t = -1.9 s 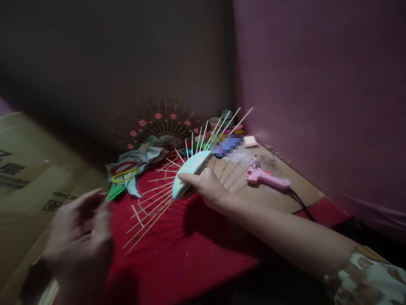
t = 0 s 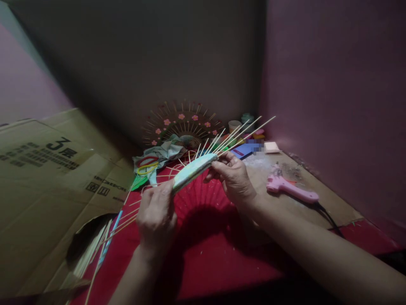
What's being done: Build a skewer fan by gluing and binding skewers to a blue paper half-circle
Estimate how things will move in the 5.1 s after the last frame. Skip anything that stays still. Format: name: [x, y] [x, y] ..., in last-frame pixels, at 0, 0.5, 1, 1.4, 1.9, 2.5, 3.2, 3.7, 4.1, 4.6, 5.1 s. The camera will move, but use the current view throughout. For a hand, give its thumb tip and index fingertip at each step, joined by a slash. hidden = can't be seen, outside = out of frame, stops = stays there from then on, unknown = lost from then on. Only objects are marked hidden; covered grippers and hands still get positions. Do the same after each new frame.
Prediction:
skewer fan with blue paper half-circle: [194, 170] [194, 170] [196, 170] [193, 170] [194, 171] [194, 171] [195, 171] [197, 173] [205, 167] [203, 170] [209, 171]
left hand: [171, 199]/[177, 179] [170, 200]/[177, 180] [170, 201]/[177, 182] [169, 199]/[175, 181] [169, 202]/[176, 182] [170, 203]/[177, 183] [171, 202]/[177, 183] [173, 200]/[179, 181] [187, 203]/[189, 196] [181, 189]/[181, 193] [188, 192]/[190, 195]
right hand: [212, 163]/[217, 158] [212, 162]/[217, 158] [214, 165]/[218, 158] [214, 165]/[217, 158] [215, 164]/[218, 158] [219, 161]/[219, 160] [216, 162]/[218, 160] [206, 166]/[202, 167] [210, 163]/[210, 158] [207, 169]/[208, 163] [200, 180]/[199, 175]

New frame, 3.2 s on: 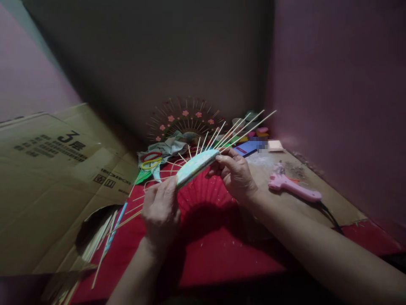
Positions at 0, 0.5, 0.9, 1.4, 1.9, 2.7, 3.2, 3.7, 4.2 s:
skewer fan with blue paper half-circle: [197, 166] [199, 168] [207, 162] [204, 166] [211, 167] [205, 172] [182, 177] stops
length of beige twine: hidden hidden hidden hidden hidden hidden hidden [175, 140] [205, 81]
left hand: [173, 196]/[180, 177] [175, 193]/[181, 175] [189, 197]/[191, 190] [183, 182]/[183, 187] [190, 186]/[192, 189] [192, 186]/[194, 190] [173, 183]/[174, 184] [171, 183]/[172, 183] [171, 184]/[168, 184]
right hand: [218, 158]/[220, 156] [208, 161]/[204, 162] [211, 158]/[212, 154] [208, 165]/[209, 159] [201, 175]/[200, 170] [197, 181]/[199, 177] [184, 164]/[180, 159] [185, 142]/[188, 145] [225, 85]/[222, 86]

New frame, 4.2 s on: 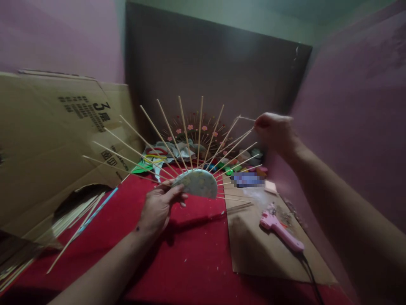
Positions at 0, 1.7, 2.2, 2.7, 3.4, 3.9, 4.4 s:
skewer fan with blue paper half-circle: [197, 184] [190, 180] [132, 157] [163, 152] [199, 165] [200, 175] [192, 175]
length of beige twine: [249, 119] [285, 93] [279, 128] [188, 252] [177, 253] stops
left hand: [186, 186]/[181, 185] [176, 182]/[174, 179] [116, 167]/[113, 169] [145, 157]/[143, 157] [190, 174]/[189, 170] [195, 184]/[193, 188] [190, 183]/[188, 187]
right hand: [257, 126]/[254, 125] [289, 84]/[291, 97] [296, 126]/[293, 128] [239, 209]/[227, 204] [209, 170]/[213, 169] unknown

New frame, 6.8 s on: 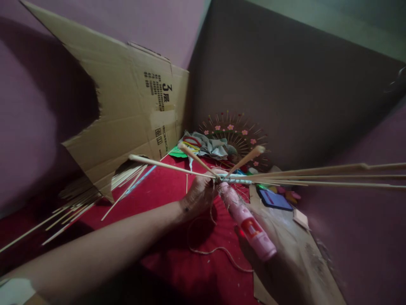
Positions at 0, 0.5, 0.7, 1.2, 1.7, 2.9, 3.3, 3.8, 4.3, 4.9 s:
pink hot glue gun: [246, 223] [252, 227] [252, 226] [256, 230] [259, 229] [263, 230] [274, 235] [272, 227] [267, 230] [263, 229]
length of beige twine: [207, 252] [207, 252] [207, 252] [209, 252] [210, 251] [211, 251] [211, 251] [212, 250] [215, 251] [215, 251]
left hand: [226, 177]/[230, 178] [227, 179]/[229, 179] [228, 179]/[230, 178] [233, 183]/[232, 179] [231, 180]/[229, 181] [231, 183]/[228, 178] [232, 183]/[231, 179] [229, 180]/[230, 178] [235, 183]/[234, 180] [231, 181]/[229, 183]
right hand: [245, 224]/[236, 203] [232, 209]/[224, 196] [243, 230]/[243, 208] [246, 224]/[235, 203] [248, 225]/[244, 199] [247, 217]/[238, 194] [260, 239]/[253, 209] [262, 232]/[254, 207] [260, 236]/[253, 204] [233, 207]/[230, 189]

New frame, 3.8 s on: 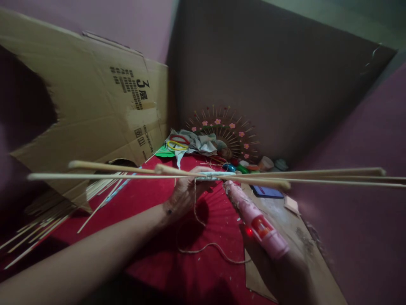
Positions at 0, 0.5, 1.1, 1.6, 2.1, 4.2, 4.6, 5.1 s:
skewer fan with blue paper half-circle: [214, 176] [212, 178] [209, 178] [212, 176] [210, 176] hidden [206, 172] [205, 169]
pink hot glue gun: [255, 220] [251, 224] [250, 222] [256, 224] [263, 225] [267, 213] [264, 207] [272, 213]
left hand: [212, 177]/[215, 175] [218, 180]/[218, 176] [214, 178]/[213, 179] [219, 183]/[219, 178] [216, 182]/[219, 179] unknown
right hand: [244, 228]/[236, 202] [244, 231]/[234, 199] [220, 203]/[216, 185] [245, 238]/[241, 205] [254, 236]/[247, 202] [255, 226]/[254, 193] [255, 220]/[252, 191] [260, 224]/[257, 193]

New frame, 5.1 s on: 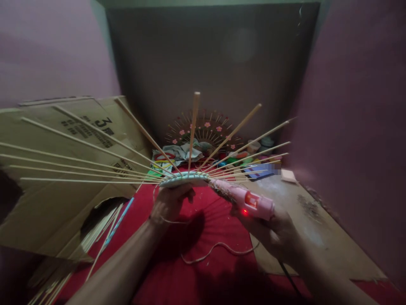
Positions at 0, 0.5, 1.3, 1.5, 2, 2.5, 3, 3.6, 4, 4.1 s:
left hand: [192, 185]/[194, 193] [193, 187]/[195, 189] [193, 187]/[194, 185] [193, 187]/[194, 186] [192, 186]/[192, 185] [193, 187]/[194, 186] [191, 185]/[191, 184] [191, 185]/[191, 186] [191, 184]/[189, 184] [191, 184]/[189, 183]

